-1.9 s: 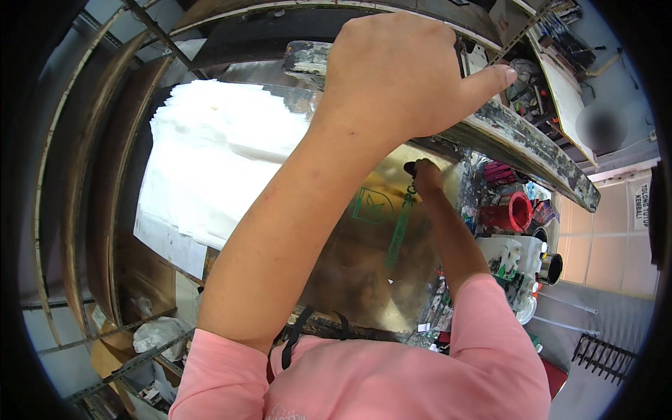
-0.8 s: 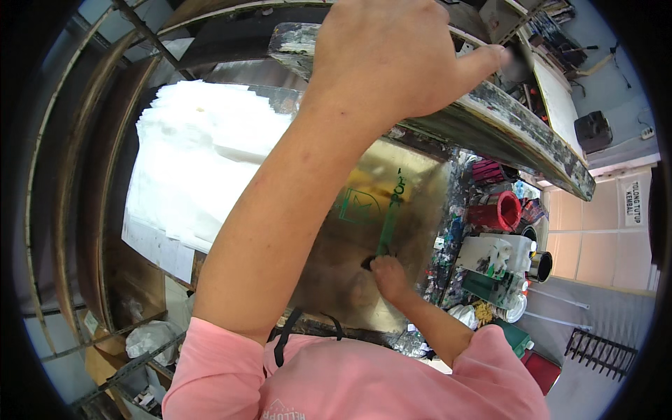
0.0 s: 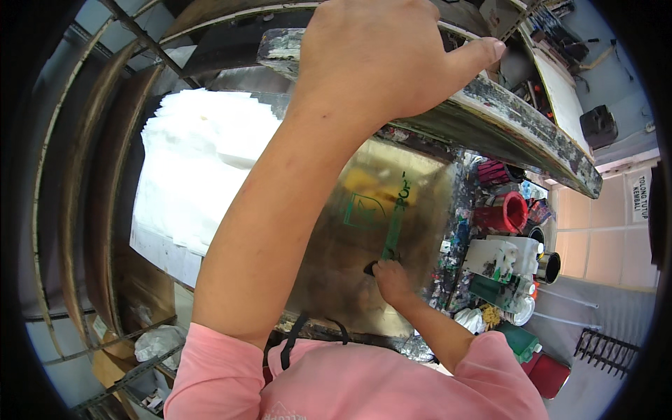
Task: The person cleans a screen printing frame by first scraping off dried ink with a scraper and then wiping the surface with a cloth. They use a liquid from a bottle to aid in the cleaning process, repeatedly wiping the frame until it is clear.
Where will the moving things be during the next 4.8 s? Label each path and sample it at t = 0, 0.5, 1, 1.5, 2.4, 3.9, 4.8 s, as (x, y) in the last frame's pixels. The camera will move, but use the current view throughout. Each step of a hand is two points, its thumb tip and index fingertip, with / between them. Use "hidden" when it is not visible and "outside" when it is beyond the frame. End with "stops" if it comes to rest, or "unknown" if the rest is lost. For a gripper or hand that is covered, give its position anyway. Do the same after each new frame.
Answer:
ink-stained screen printing frame: (460, 113) (466, 103) (472, 105) (467, 101) (469, 105) (454, 127) (443, 129)
small black cloth: (372, 268) (400, 179) (392, 215) (379, 255) (372, 269) (375, 268) (399, 176)
left hand: (512, 42)/(420, 48) (486, 56)/(409, 50) (483, 57)/(408, 52) (488, 54)/(409, 50) (489, 61)/(410, 54) (480, 74)/(406, 67) (487, 54)/(406, 57)
right hand: (382, 269)/(378, 264) (401, 183)/(399, 184) (399, 224)/(399, 216) (384, 261)/(383, 257) (383, 274)/(381, 269) (386, 269)/(383, 263) (405, 175)/(402, 182)

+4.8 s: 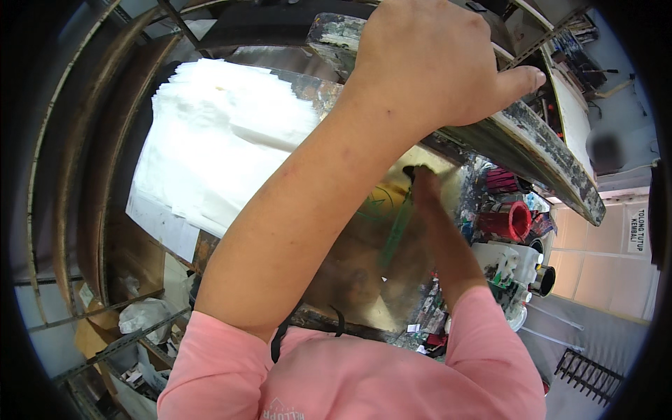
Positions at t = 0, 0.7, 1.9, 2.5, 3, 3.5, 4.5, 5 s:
ink-stained screen printing frame: (483, 131) (481, 131) (481, 140) (477, 136) (484, 124) (479, 140) (478, 144) (479, 146)
small black cloth: (411, 171) (402, 202) (405, 206) (408, 178) (380, 204) (378, 190) (346, 205) (352, 184)
left hand: (534, 74)/(457, 58) (544, 62)/(469, 60) (523, 85)/(463, 64) (535, 70)/(458, 66) (520, 81)/(451, 56) (518, 96)/(448, 70) (518, 105)/(445, 74) (517, 109)/(445, 82)
right hand: (417, 171)/(413, 178) (410, 195)/(412, 198) (410, 200)/(411, 201) (413, 177)/(412, 179) (386, 209)/(385, 208) (383, 192)/(383, 194) (355, 204)/(355, 203) (356, 188)/(355, 188)

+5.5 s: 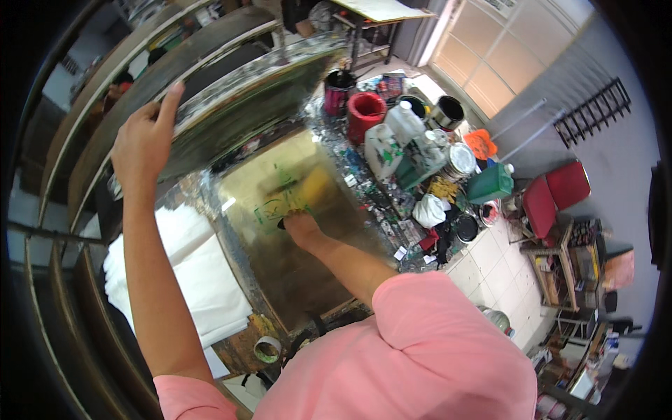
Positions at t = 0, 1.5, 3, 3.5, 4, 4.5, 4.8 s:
ink-stained screen printing frame: (239, 105) (232, 103) (228, 111) (220, 116) (213, 126) (225, 143) (234, 150)
small black cloth: (284, 223) (416, 238) hidden hidden hidden (348, 223) (348, 223)
ink-stained white plastic bottle: (382, 150) (382, 150) (321, 207) (341, 225) (345, 204) (373, 181) (385, 152)
left hand: (180, 86)/(160, 114) (170, 83)/(150, 92) (182, 76)/(167, 105) (186, 77)/(169, 104) (180, 76)/(163, 108) (190, 92)/(170, 124) (196, 116)/(179, 148)
right hand: (292, 228)/(291, 227) (418, 243)/(419, 236) (328, 216)/(341, 182) (325, 215)/(337, 181) (338, 189)/(353, 155) (375, 167)/(396, 142) (387, 152)/(410, 125)

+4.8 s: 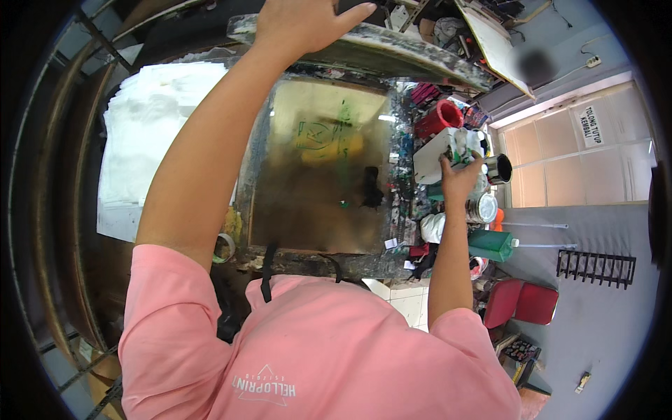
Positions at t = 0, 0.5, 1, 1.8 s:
ink-stained screen printing frame: (368, 52) (366, 54) (358, 65) (363, 55)
left hand: (371, 7)/(323, 16) (365, 11)/(322, 18) (364, 19)/(323, 26) (285, 281)/(285, 285)
right hand: (443, 157)/(473, 152) (437, 152)/(462, 148) (497, 95)/(517, 74) (460, 64)/(464, 35)

